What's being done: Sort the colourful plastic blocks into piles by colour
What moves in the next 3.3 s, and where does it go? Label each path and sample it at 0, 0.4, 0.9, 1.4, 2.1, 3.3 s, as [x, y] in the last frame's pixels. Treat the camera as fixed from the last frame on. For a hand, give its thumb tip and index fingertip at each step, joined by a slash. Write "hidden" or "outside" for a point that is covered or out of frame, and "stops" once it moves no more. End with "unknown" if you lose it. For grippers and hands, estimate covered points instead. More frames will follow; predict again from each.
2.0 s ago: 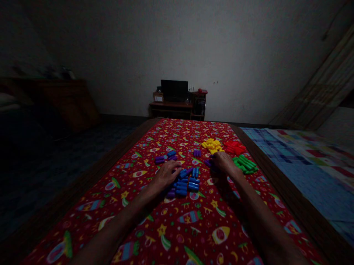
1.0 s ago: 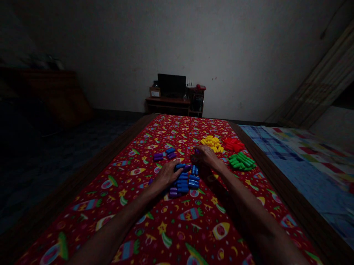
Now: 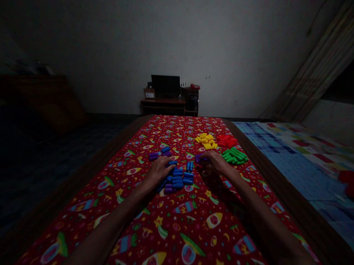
purple plastic block: [169, 188] [169, 188] [185, 171] [197, 158] hidden hidden
left hand: [174, 165]/[174, 162] [167, 167]/[168, 166] [163, 168]/[165, 165] [162, 164]/[163, 160] [185, 167]/[183, 161] [179, 164]/[178, 160]
right hand: [205, 164]/[199, 162] [202, 161]/[197, 161] [170, 201]/[163, 194] [203, 160]/[197, 157] [188, 165]/[183, 160] [179, 175]/[176, 164]

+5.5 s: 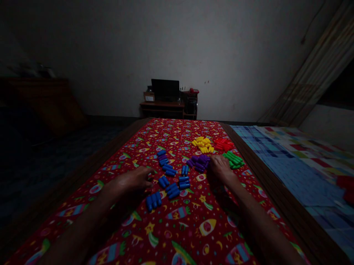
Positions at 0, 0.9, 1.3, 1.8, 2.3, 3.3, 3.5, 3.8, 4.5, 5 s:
purple plastic block: [162, 158] [162, 158] [162, 158] [163, 157] [170, 157] hidden hidden hidden hidden hidden
blue plastic block: [184, 183] [184, 183] [184, 183] [184, 183] [184, 183] [184, 183] [184, 183] [184, 183] [186, 188] [219, 180]
left hand: [150, 184]/[154, 179] [170, 184]/[172, 175] [160, 169]/[164, 165] [161, 163]/[163, 160] [168, 157]/[166, 158] [159, 153]/[161, 149] [169, 155]/[170, 153] [177, 178]/[183, 173] [166, 196]/[171, 180] [165, 178]/[168, 170]
right hand: [213, 162]/[209, 161] [182, 174]/[173, 171] [202, 151]/[197, 151] [204, 152]/[197, 150] [191, 156]/[186, 151] [208, 148]/[209, 153] [210, 146]/[211, 151] [191, 157]/[191, 161] [192, 193]/[185, 194] [221, 184]/[214, 179]

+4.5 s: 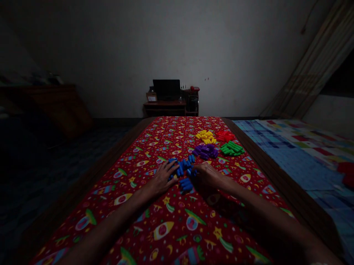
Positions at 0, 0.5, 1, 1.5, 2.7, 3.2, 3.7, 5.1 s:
blue plastic block: [194, 172] [222, 164] [225, 165] hidden hidden hidden hidden hidden
left hand: [177, 179]/[180, 167] [174, 164]/[177, 158] [174, 170]/[177, 161] [177, 168]/[176, 160] [177, 173]/[183, 170] [176, 176]/[184, 173] [177, 176]/[185, 174] [179, 174]/[181, 166]
right hand: [199, 175]/[193, 176] [223, 167]/[217, 164] unknown

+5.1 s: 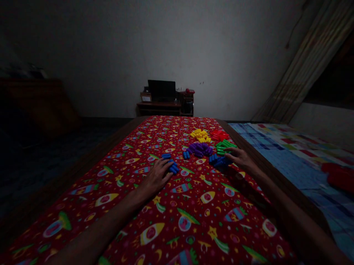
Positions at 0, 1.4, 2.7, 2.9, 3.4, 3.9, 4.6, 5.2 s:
left hand: [172, 172]/[175, 163] [172, 173]/[176, 166] [179, 172]/[184, 166] [178, 173]/[181, 167] [190, 171]/[191, 171] [192, 172]/[197, 171] [169, 157]/[172, 150] [203, 179]/[198, 170]
right hand: [224, 153]/[222, 152] [222, 156]/[219, 157] [226, 169]/[225, 171] [232, 168]/[232, 168] [215, 169]/[213, 168] [228, 169]/[225, 167] [231, 159]/[232, 163] [208, 182]/[199, 179]

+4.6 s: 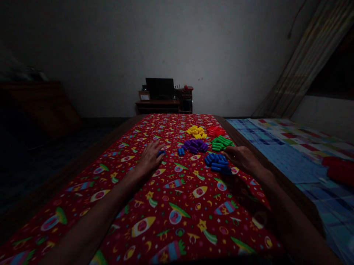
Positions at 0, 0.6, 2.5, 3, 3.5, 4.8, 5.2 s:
blue plastic block: [181, 152] [181, 152] [181, 152] [181, 153] [206, 163] hidden hidden
left hand: [163, 155]/[166, 148] [195, 175]/[191, 166] [123, 150]/[128, 147] [184, 156]/[180, 155] [209, 174]/[202, 166] [118, 153]/[122, 156] [118, 153]/[123, 157]
right hand: [224, 155]/[225, 159] [200, 177]/[191, 175] [237, 153]/[238, 157] stops

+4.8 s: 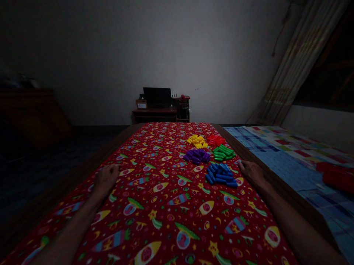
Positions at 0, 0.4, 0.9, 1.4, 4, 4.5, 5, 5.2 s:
pile of yellow blocks: [197, 141] [197, 141] [197, 141] [197, 141] [151, 144] [155, 149] stops
pile of red blocks: [216, 141] [216, 141] [216, 141] [216, 141] [166, 152] [168, 152] [151, 167] [151, 167]
pile of green blocks: [224, 153] [224, 153] [224, 153] [224, 153] [186, 154] [175, 160] [163, 166] [163, 166]
pile of purple blocks: [197, 156] [197, 156] [197, 156] [197, 156] [147, 163] [151, 162] [134, 165] [134, 165]
pile of blue blocks: [221, 174] [221, 174] [221, 174] [221, 174] [140, 160] [140, 163] hidden hidden
left hand: [117, 165]/[121, 169] [117, 165]/[122, 170] [118, 166]/[123, 171] [119, 166]/[125, 173] [144, 144]/[144, 141] [140, 144]/[146, 143] [121, 150]/[131, 149] [124, 151]/[134, 150]
right hand: [239, 162]/[240, 165] [238, 163]/[239, 167] [239, 164]/[240, 169] [240, 161]/[240, 168] [158, 134]/[152, 140] [174, 156]/[173, 149] [131, 128]/[134, 132] [130, 137]/[134, 136]

